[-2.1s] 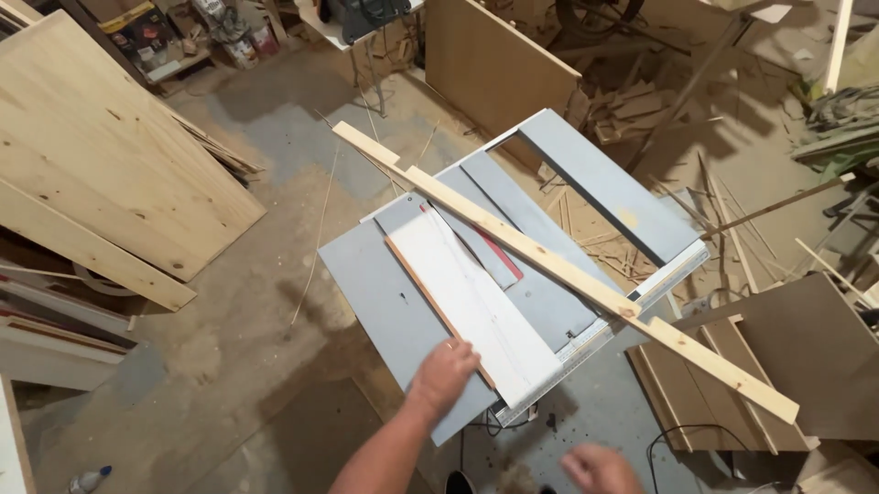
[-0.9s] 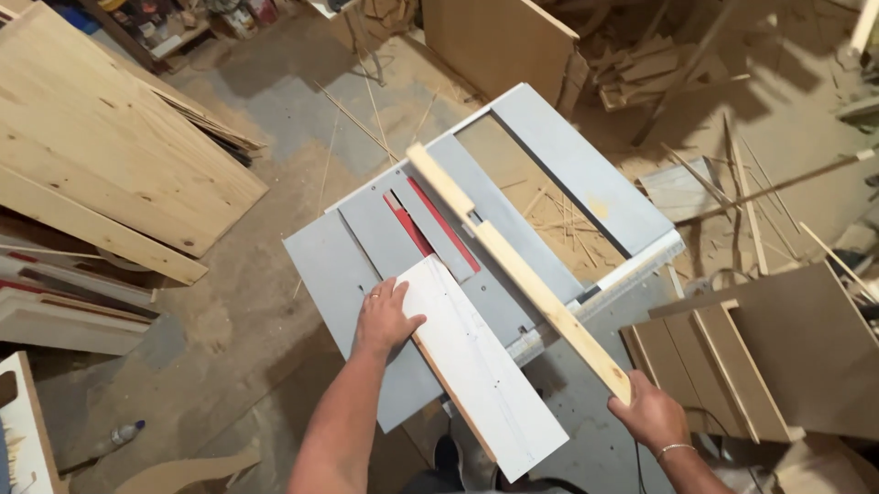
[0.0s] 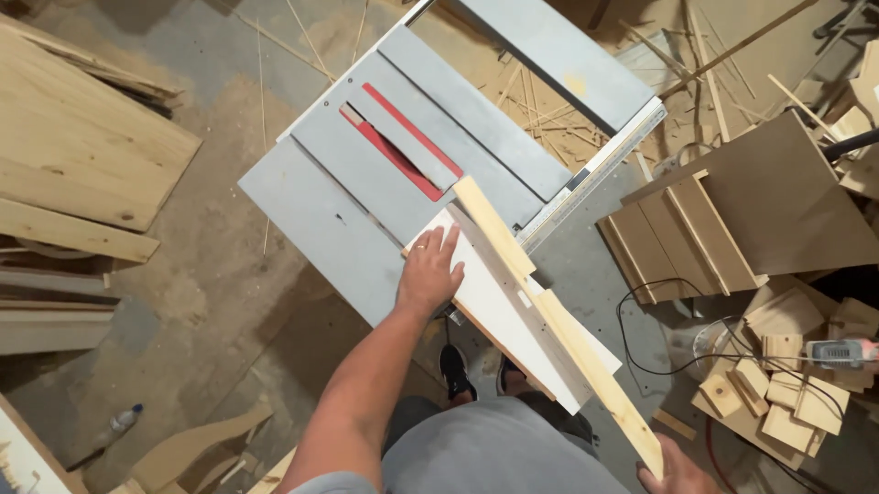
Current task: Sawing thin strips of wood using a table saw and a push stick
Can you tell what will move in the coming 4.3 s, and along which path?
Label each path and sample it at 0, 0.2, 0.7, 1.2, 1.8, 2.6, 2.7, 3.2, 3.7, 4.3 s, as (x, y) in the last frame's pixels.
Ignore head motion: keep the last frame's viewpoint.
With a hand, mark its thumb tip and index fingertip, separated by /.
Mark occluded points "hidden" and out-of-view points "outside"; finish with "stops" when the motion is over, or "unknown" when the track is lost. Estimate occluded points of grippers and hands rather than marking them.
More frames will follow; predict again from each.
white board jig with wooden edge: (505, 313) (505, 315) (506, 314) (507, 314) (502, 315) (501, 315) (500, 315) (502, 314) (495, 304) (481, 291)
long notched pine strip: (556, 316) (552, 322) (558, 326) (557, 327) (550, 325) (547, 333) (546, 332) (549, 330) (540, 321) (525, 307)
left hand: (463, 263)/(456, 228) (480, 273)/(474, 230) (480, 273)/(471, 234) (479, 272)/(469, 234) (477, 274)/(466, 235) (486, 269)/(463, 235) (488, 267)/(464, 234) (491, 267)/(465, 235) (482, 261)/(457, 229) (466, 246)/(441, 217)
right hand: (637, 464)/(647, 432) (639, 465)/(647, 433) (647, 471)/(656, 436) (641, 468)/(654, 442) (631, 457)/(645, 430) (592, 389)/(595, 399) (595, 391)/(592, 400) (596, 391)/(622, 407) (587, 384)/(615, 398) (569, 367)/(599, 380)

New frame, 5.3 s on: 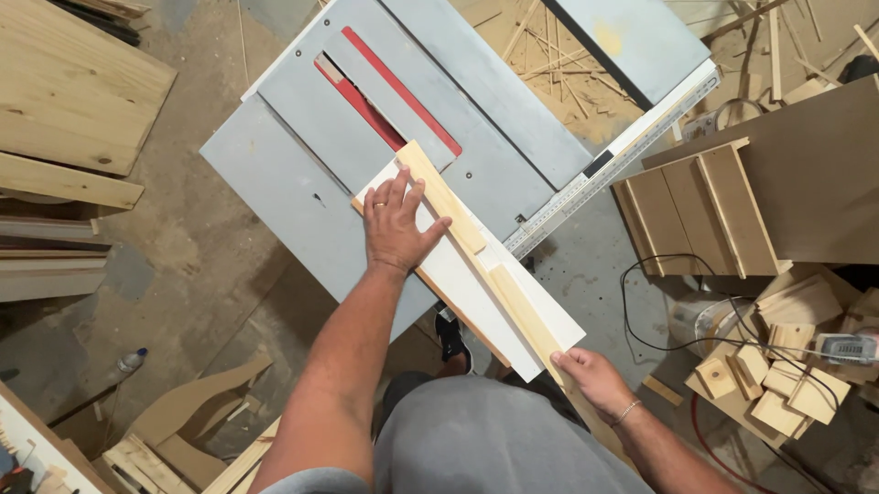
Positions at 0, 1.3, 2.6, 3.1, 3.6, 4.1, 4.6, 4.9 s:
right hand: (552, 354)/(585, 369) (554, 353)/(579, 370) (551, 350)/(575, 368) (545, 347)/(573, 363) (545, 345)/(573, 362) (548, 345)/(570, 364) (554, 355)/(565, 370) (552, 354)/(574, 365)

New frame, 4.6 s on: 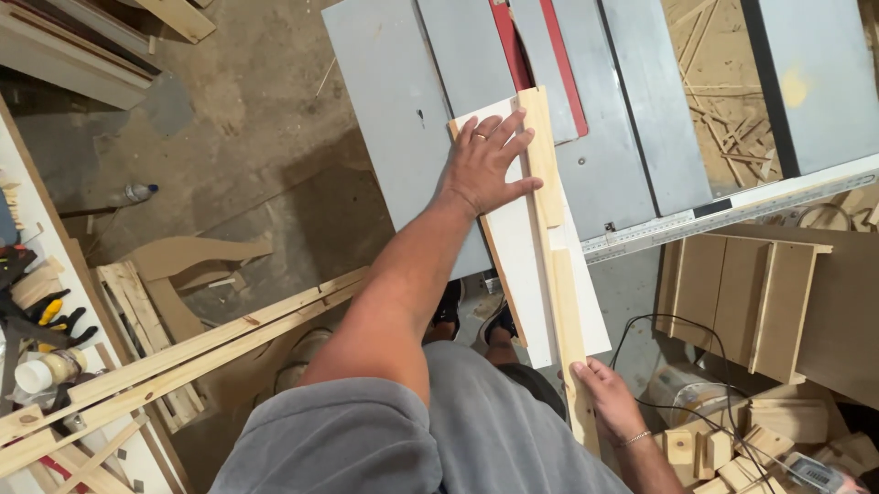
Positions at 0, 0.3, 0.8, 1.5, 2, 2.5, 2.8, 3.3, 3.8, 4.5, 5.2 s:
white board jig with wooden edge: (526, 236) (526, 234) (523, 229) (517, 220) (515, 212) (512, 199) (511, 194) (506, 180) (501, 170) (503, 171) (528, 234)
long notched pine strip: (562, 272) (561, 272) (558, 269) (554, 260) (551, 252) (546, 243) (545, 237) (544, 224) (538, 210) (542, 219) (579, 315)
left hand: (539, 182)/(530, 134) (538, 183)/(530, 133) (536, 180)/(526, 131) (530, 167)/(521, 118) (527, 158)/(518, 109) (523, 144)/(514, 96) (521, 138)/(511, 90) (518, 127)/(510, 77) (513, 114)/(504, 63) (519, 113)/(490, 46) (527, 149)/(504, 119)
right hand: (573, 365)/(578, 383) (573, 363)/(590, 382) (570, 360)/(586, 379) (566, 350)/(586, 369) (562, 341)/(574, 360) (559, 331)/(572, 350) (557, 325)/(578, 345) (555, 314)/(576, 334) (550, 301)/(572, 321) (555, 304)/(551, 320) (607, 413)/(608, 430)

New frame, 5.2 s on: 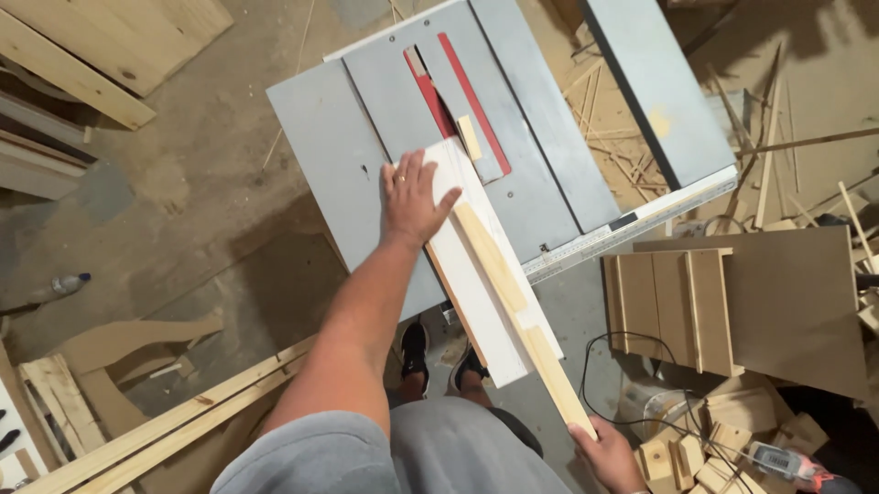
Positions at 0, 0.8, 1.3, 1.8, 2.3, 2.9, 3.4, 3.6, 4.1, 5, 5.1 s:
white board jig with wooden edge: (471, 261) (472, 274) (470, 271) (476, 278) (483, 287) stops
long notched pine strip: (532, 333) (623, 290) (632, 307) (520, 322) (521, 310) (524, 317) stops
left hand: (457, 185)/(434, 163) (463, 231)/(447, 191) (461, 231)/(444, 189) (454, 204)/(444, 201) (460, 207)/(449, 190) (485, 225)/(472, 188) stops
right hand: (573, 423)/(578, 441) (593, 373)/(590, 380) (596, 377)/(591, 382) (550, 419)/(551, 431) (540, 400)/(544, 417) (543, 400)/(544, 417) (547, 405)/(542, 417) (549, 409)/(541, 421) (546, 408)/(544, 420) (542, 405)/(539, 415) (543, 405)/(541, 413)

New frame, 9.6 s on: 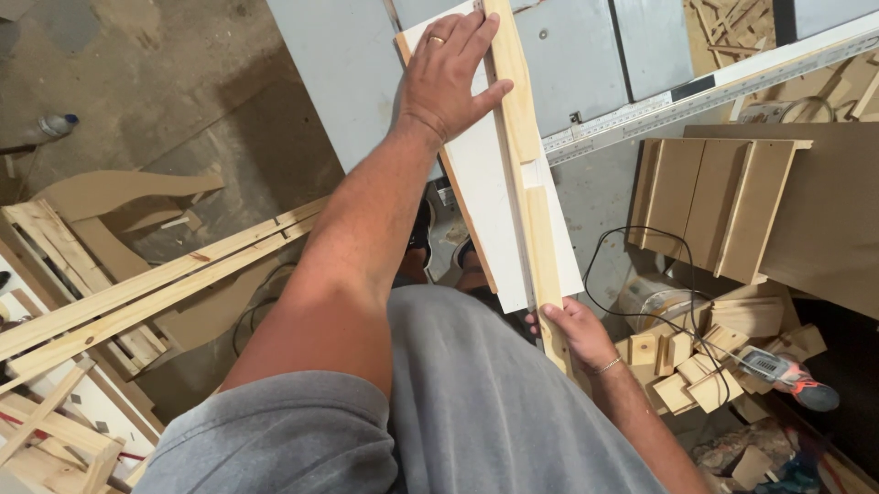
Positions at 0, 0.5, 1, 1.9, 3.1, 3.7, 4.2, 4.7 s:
white board jig with wooden edge: (488, 158) (489, 160) (486, 157) (490, 163) (483, 138) (479, 125) (472, 110) (471, 103)
long notched pine strip: (538, 207) (539, 207) (538, 206) (537, 209) (527, 179) (524, 169) (520, 158) (518, 149)
left hand: (508, 81)/(493, 15) (510, 80)/(494, 14) (508, 80)/(492, 16) (510, 80)/(495, 16) (493, 49)/outside (489, 33)/outside (486, 20)/outside (483, 11)/outside
right hand: (544, 306)/(534, 315) (545, 305)/(533, 315) (543, 304)/(533, 315) (544, 309)/(534, 313) (535, 285)/(530, 292) (533, 277)/(523, 284) (531, 268)/(526, 275) (528, 261)/(522, 269)

